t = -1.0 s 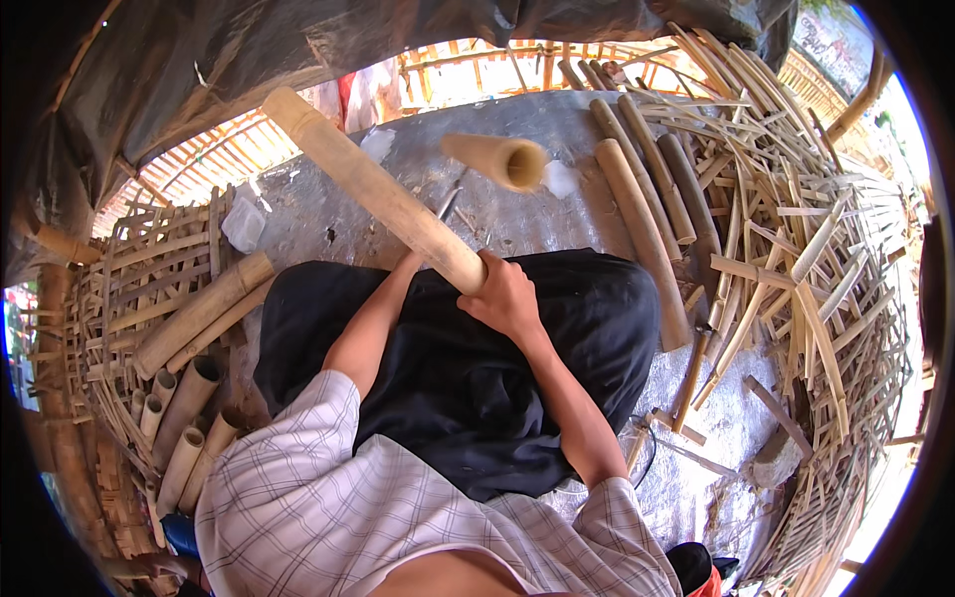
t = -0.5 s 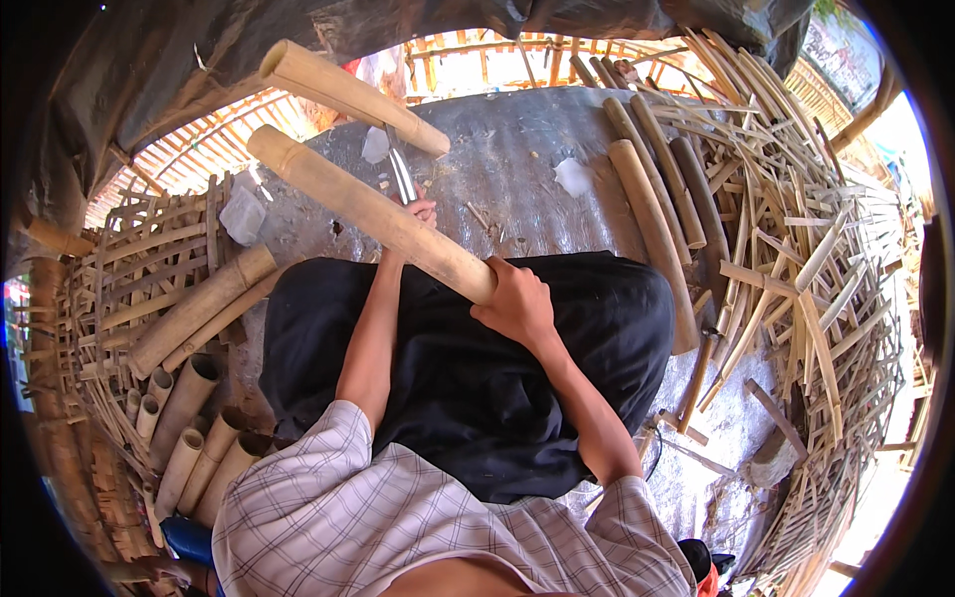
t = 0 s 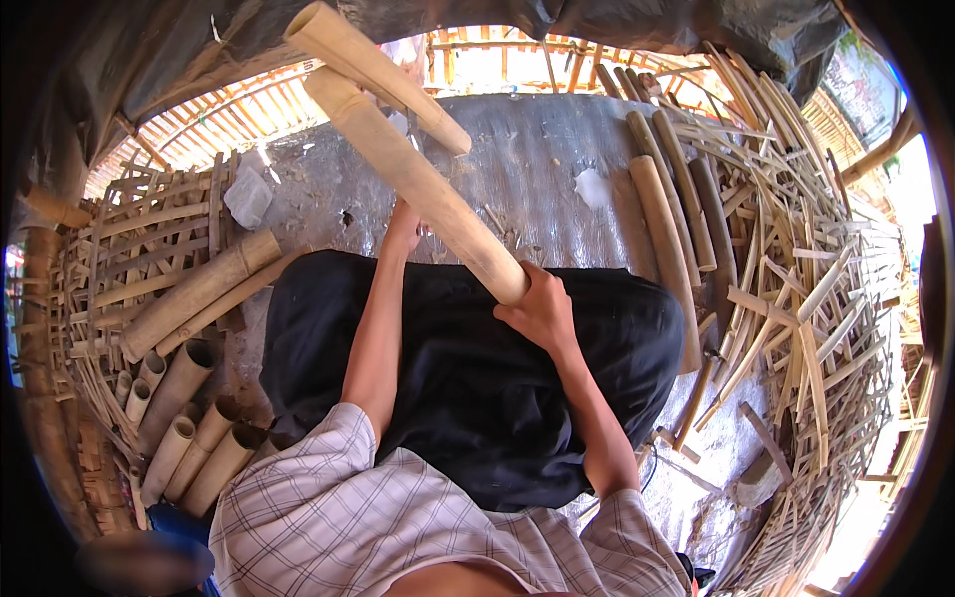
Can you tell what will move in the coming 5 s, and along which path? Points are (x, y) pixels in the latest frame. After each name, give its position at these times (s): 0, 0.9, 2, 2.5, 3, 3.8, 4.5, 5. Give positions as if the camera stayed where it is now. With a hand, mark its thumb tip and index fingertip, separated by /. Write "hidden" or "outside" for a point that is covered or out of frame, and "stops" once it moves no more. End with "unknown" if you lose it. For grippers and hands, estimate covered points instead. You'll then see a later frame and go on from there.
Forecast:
long bamboo pole: (421, 188) (577, 113) (497, 144) (483, 178) (549, 64) (483, 175) (538, 73) (474, 161)
hollow bamboo tube: (388, 82) (374, 89) (424, 156) (420, 155) (429, 156) (432, 160) (418, 178) (424, 175)
metal-handled machete: (412, 149) (397, 165) (433, 197) (425, 190) (439, 185) (415, 172) (436, 134) (431, 118)
left hand: (425, 186)/(427, 178) (421, 178)/(411, 189) (442, 193)/(445, 211) (432, 185)/(440, 203) (434, 173)/(443, 187) (409, 172)/(410, 164) (453, 135)/(441, 149) (445, 123)/(434, 134)
right hand: (502, 306)/(513, 274) (518, 315)/(519, 288) (491, 249)/(506, 224) (490, 252)/(505, 244) (509, 151)/(524, 128) (488, 264)/(504, 261) (523, 176)/(552, 155) (483, 254)/(499, 242)

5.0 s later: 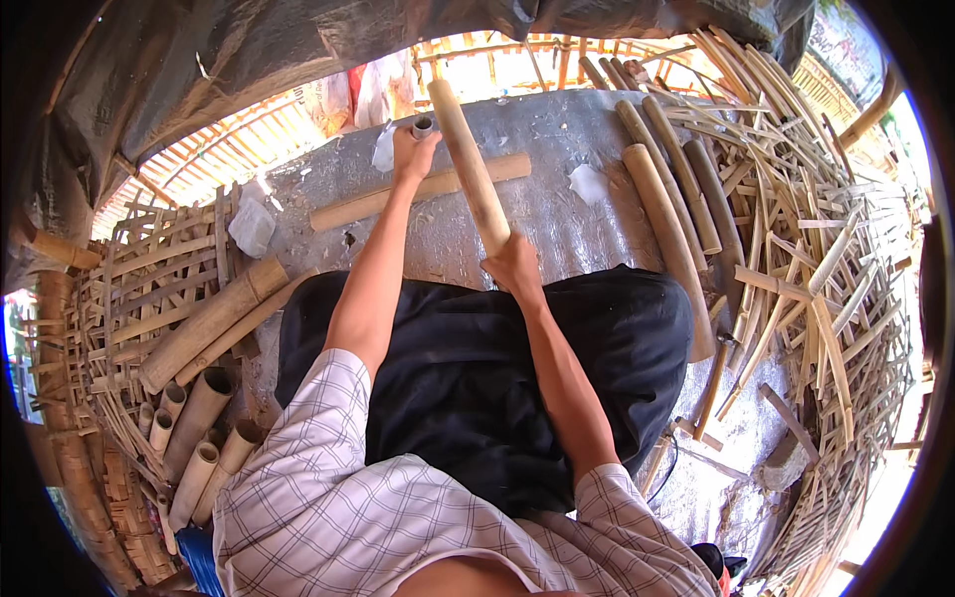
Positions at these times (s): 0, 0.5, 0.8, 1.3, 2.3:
long bamboo pole: (470, 169) (535, 94) (551, 113) (506, 184) (525, 138)
metal-handled machete: (422, 131) (428, 132) (431, 130) (428, 136) (395, 145)
left hand: (437, 134)/(428, 147) (443, 136)/(434, 149) (446, 135)/(437, 148) (443, 139)/(434, 153) (409, 127)/(403, 135)
right hand: (488, 260)/(503, 247) (528, 170)/(538, 157) (521, 193)/(549, 174) (514, 262)/(530, 251) (514, 236)/(526, 228)

